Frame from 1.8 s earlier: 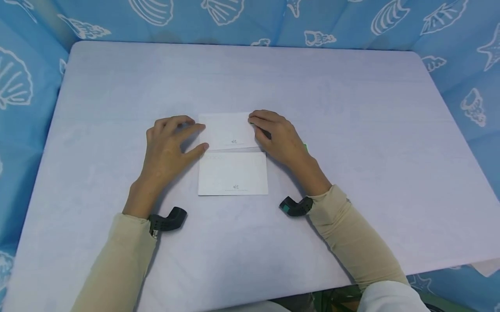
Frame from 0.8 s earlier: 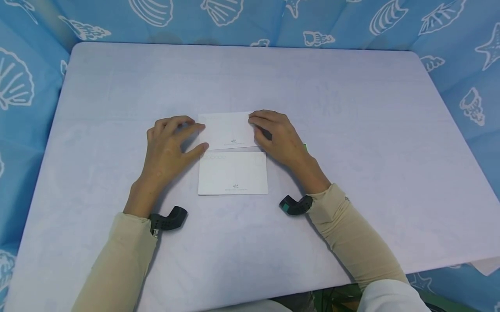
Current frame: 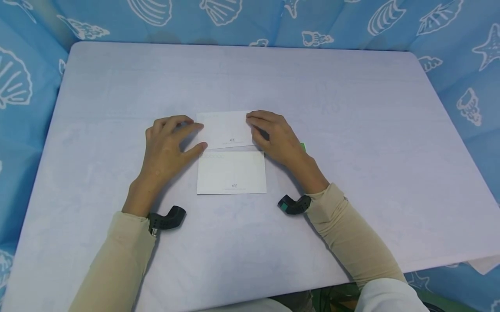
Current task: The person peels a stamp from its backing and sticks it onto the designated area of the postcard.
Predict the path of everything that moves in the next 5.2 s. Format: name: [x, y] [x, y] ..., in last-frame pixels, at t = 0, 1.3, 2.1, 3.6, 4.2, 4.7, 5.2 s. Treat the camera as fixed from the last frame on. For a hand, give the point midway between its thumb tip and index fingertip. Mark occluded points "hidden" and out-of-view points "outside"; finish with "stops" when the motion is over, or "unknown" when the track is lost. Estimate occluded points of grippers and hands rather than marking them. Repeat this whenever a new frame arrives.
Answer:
green postage stamp: [302, 146] [302, 146] [302, 146] [303, 149] [307, 143] [303, 144] [289, 146]
left hand: [209, 137] [205, 132] [206, 132] [225, 144] [229, 147] stops
right hand: [254, 126] [275, 134] [287, 145] [309, 152] [316, 145] [312, 144] [298, 146]

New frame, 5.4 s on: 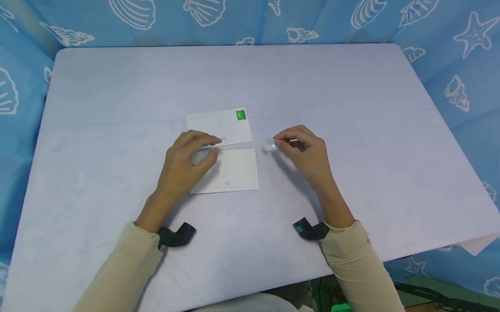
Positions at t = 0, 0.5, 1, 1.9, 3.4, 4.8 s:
green postage stamp: [270, 141] [252, 147] [238, 155] [236, 152] stops
left hand: [224, 147] [229, 150] [238, 157] [234, 152] [239, 157] [235, 152]
right hand: [280, 142] [263, 149] [251, 156] [245, 156] [248, 157] [258, 150]

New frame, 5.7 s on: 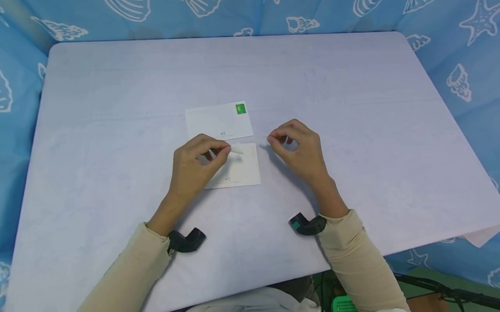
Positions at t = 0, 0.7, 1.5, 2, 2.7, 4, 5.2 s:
green postage stamp: [236, 150] [236, 150] [236, 150] [236, 150] [243, 153] [237, 153] [252, 143]
translucent stamp backing: [265, 141] [274, 139] [282, 136] hidden hidden hidden hidden
left hand: [233, 150] [234, 149] [233, 150] [233, 150] [240, 155] [234, 154] [204, 152]
right hand: [273, 141] [282, 138] [292, 134] [264, 148] [253, 157] [250, 156] [261, 144]

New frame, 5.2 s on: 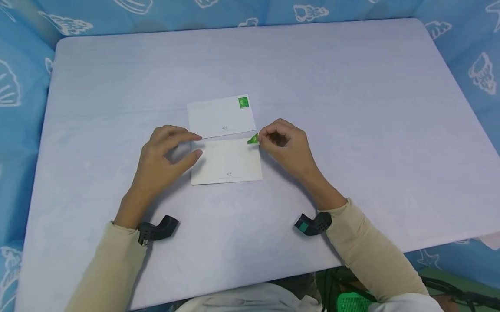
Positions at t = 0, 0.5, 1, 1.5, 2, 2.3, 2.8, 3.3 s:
left hand: [206, 149] [197, 162] [201, 166] stops

